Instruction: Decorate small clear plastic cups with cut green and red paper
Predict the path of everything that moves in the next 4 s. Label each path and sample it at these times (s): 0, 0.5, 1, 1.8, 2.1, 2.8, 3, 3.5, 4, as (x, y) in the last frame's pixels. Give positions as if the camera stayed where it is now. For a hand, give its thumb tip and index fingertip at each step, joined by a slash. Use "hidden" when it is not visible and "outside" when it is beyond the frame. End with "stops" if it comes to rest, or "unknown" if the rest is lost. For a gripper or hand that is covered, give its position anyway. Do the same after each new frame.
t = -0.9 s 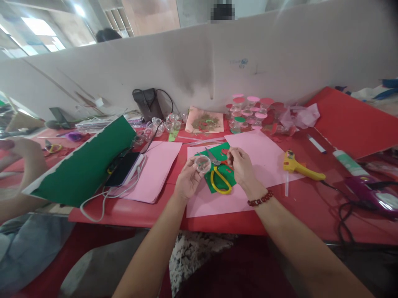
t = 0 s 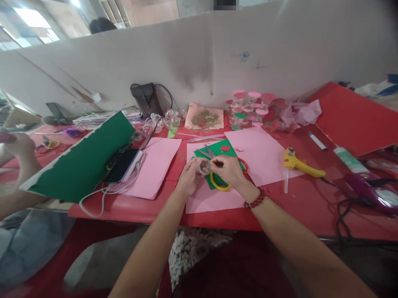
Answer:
small clear plastic cup: (205, 167) (201, 167) (200, 166) (196, 159) (195, 157) (189, 156) (187, 157) (184, 154) (184, 155)
scissors with yellow and red handles: (216, 167) (216, 167) (216, 167) (216, 167) (216, 167) (217, 165) (220, 164) (211, 161) (210, 166)
left hand: (202, 159)/(205, 162) (198, 155)/(203, 162) (196, 154)/(202, 162) (191, 154)/(196, 153) (189, 156)/(193, 150) (186, 156)/(184, 150) (185, 155)/(183, 150) (189, 157)/(184, 148) (191, 158)/(185, 150)
right hand: (211, 165)/(210, 168) (212, 164)/(211, 168) (216, 163)/(213, 167) (221, 152)/(222, 156) (223, 149)/(221, 155) (221, 171)/(224, 157) (223, 168)/(224, 159) (208, 172)/(213, 153) (209, 177)/(213, 159)

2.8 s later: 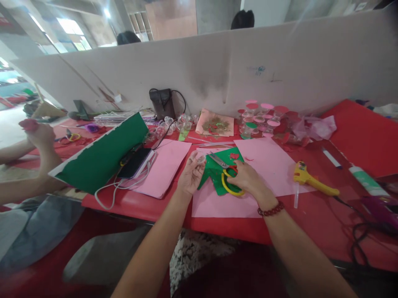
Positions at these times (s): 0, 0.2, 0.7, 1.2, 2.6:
small clear plastic cup: (199, 160) (197, 161) (195, 157) (195, 159) (204, 167)
left hand: (196, 159)/(195, 153) (195, 158)/(194, 154) (199, 161)/(195, 152) (201, 162)/(197, 154) (210, 171)/(206, 167)
right hand: (229, 178)/(233, 164) (231, 175)/(232, 166) (217, 177)/(222, 159) (216, 182)/(222, 165) (221, 176)/(223, 163)

